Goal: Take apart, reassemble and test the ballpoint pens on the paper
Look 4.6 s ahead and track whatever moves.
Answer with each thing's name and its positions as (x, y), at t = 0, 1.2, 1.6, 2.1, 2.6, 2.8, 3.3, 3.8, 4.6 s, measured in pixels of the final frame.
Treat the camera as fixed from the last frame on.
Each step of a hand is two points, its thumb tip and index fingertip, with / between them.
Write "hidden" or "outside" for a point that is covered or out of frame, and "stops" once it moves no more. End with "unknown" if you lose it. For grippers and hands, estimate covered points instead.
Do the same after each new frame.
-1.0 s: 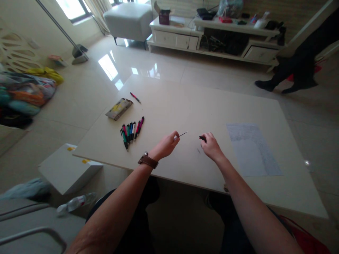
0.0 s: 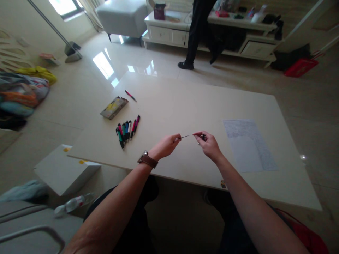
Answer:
white and black ballpoint pen: (179, 138) (182, 143) (182, 140) (181, 141) (182, 142) (183, 142) (185, 143) (184, 146) (185, 140)
black pen grip section: (203, 137) (202, 138) (202, 137) (197, 136) (187, 142) (187, 142) (188, 142) (187, 146) (189, 139)
left hand: (181, 140)/(182, 143) (185, 144)/(186, 146) (184, 142)/(184, 144) (184, 141)/(184, 144) (184, 145)/(185, 141) (185, 147)/(184, 142) (189, 148)/(187, 142) (187, 151)/(186, 148) (186, 143)/(186, 140)
right hand: (195, 136)/(193, 136) (190, 140)/(193, 136) (203, 129)/(197, 134) (200, 132)/(202, 134) (188, 143)/(190, 142) (188, 143)/(190, 142) (189, 143)/(190, 144) (189, 146)/(189, 147) (200, 146)/(198, 146)

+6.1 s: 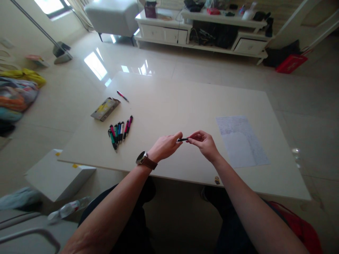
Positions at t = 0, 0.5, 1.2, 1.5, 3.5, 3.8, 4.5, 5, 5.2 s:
white and black ballpoint pen: (181, 140) (185, 139) (191, 144) (191, 143) (193, 143) (195, 143) (235, 145) (229, 148) (231, 149)
black pen grip section: (184, 140) (188, 139) (194, 145) (193, 143) (196, 143) (199, 141) hidden hidden hidden
sheet of scribbled paper: (242, 141) (242, 141) (242, 141) (242, 141) (242, 141) (242, 141) (243, 140) (217, 158) (208, 160)
left hand: (183, 143)/(182, 139) (185, 141)/(184, 142) (191, 147)/(190, 145) (190, 143)/(187, 147) (192, 143)/(190, 145) (194, 147)/(196, 146) (211, 149)/(209, 152) (200, 166)/(207, 157) (196, 169)/(203, 162)
right hand: (187, 140)/(191, 138) (190, 138)/(192, 140) (198, 136)/(199, 150) (195, 141)/(199, 149) unknown

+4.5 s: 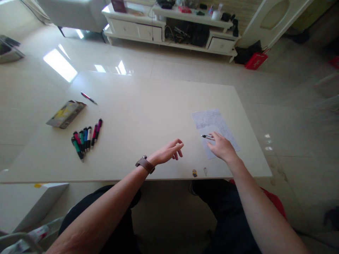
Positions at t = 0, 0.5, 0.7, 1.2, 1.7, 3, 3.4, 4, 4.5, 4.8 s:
white and black ballpoint pen: (209, 138) (199, 141) (199, 142) (189, 137) (186, 133) (185, 133) (184, 133) (185, 136) (181, 146) (182, 148)
sheet of scribbled paper: (214, 132) (189, 153) (185, 156) (177, 156) stops
left hand: (184, 144)/(184, 148) (178, 162)/(183, 153) (174, 167)/(181, 158) (175, 176)/(179, 161) (175, 172)/(179, 158) (177, 173)/(182, 157) (177, 173)/(182, 157) (177, 177)/(181, 159) (176, 170)/(180, 162) (177, 169)/(181, 162)
right hand: (208, 143)/(206, 138) (196, 137)/(190, 146) (209, 130)/(202, 146) (199, 126)/(194, 141) (196, 121)/(193, 133) (195, 122)/(195, 132) (194, 121)/(194, 131) (186, 121)/(179, 130) (170, 147)/(170, 147) (171, 149)/(174, 150)

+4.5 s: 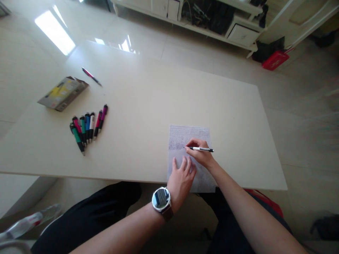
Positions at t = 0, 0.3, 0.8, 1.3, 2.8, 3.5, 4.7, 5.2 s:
white and black ballpoint pen: (200, 149) (200, 151) (202, 149) (198, 151) (212, 136) (221, 135) (205, 106) (205, 106)
sheet of scribbled paper: (191, 158) (191, 158) (191, 158) (191, 158) (191, 156) (199, 150) (222, 147) (222, 147)
left hand: (191, 175)/(194, 165) (192, 174)/(195, 165) (193, 174)/(195, 166) (192, 174)/(195, 165) (192, 173)/(195, 165) (192, 169)/(193, 159) (203, 177)/(206, 165) unknown
right hand: (186, 148)/(186, 148) (186, 150)/(189, 152) (186, 149)/(189, 151) (185, 150)/(188, 152) (197, 132)/(197, 133) (225, 127)/(218, 127) (185, 109)/(182, 106) (105, 125)/(96, 125)

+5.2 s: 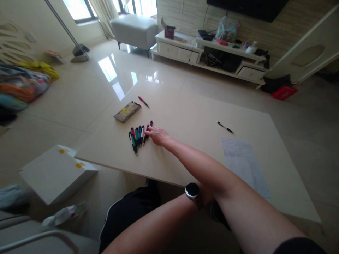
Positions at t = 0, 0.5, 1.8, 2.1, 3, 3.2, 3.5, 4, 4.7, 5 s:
red ballpoint pen: (144, 102) (144, 102) (144, 102) (144, 102) (155, 113) (156, 110) hidden hidden hidden hidden
grey and yellow pen box: (127, 112) (127, 112) (129, 110) (129, 112) (142, 120) (145, 118) (129, 107) (136, 102) (138, 104) (138, 104)
purple ballpoint pen: (150, 128) hidden (173, 122) (171, 118) (166, 106) (164, 105) (181, 105) (217, 144) (221, 165) (219, 155)
black pen grip with metal tip: hidden hidden hidden hidden hidden hidden hidden hidden (224, 166) (224, 157)
right hand: (151, 135)/(144, 135) (160, 133)/(157, 134) (172, 123)/(173, 125) (148, 109)/(151, 107) (159, 109)/(159, 108) (155, 107)/(158, 102) (175, 105)/(176, 103) (211, 136)/(209, 135) (228, 160)/(225, 171) (222, 157)/(221, 159)

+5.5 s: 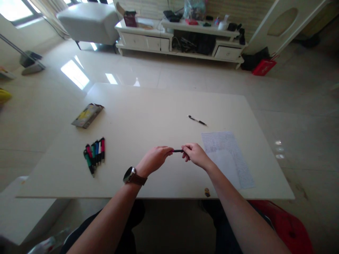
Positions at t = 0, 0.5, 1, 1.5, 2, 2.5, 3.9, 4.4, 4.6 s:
purple ballpoint pen: (175, 151) (174, 151) (174, 151) (174, 151) (172, 149) (164, 150) (158, 149) stops
black pen grip with metal tip: (180, 150) (180, 151) (178, 151) (178, 151) (180, 148) (191, 142) (190, 142) (180, 153) (180, 151)
thin pen refill: hidden hidden hidden hidden hidden (177, 146) (179, 151) (170, 152) (171, 149)
left hand: (172, 153)/(174, 154) (172, 154)/(174, 155) (172, 153)/(173, 154) (169, 153)/(173, 155) (171, 152)/(173, 152) (167, 153)/(166, 153) (173, 158)/(174, 159) (168, 159)/(167, 156) (174, 157)/(172, 154)
right hand: (181, 146)/(182, 152) (181, 153)/(183, 151) (179, 150)/(181, 152) (179, 148)/(181, 153) (179, 148)/(179, 146) (189, 138)/(190, 141) (185, 142)/(186, 144) (177, 155)/(178, 158) (175, 150)/(177, 153)

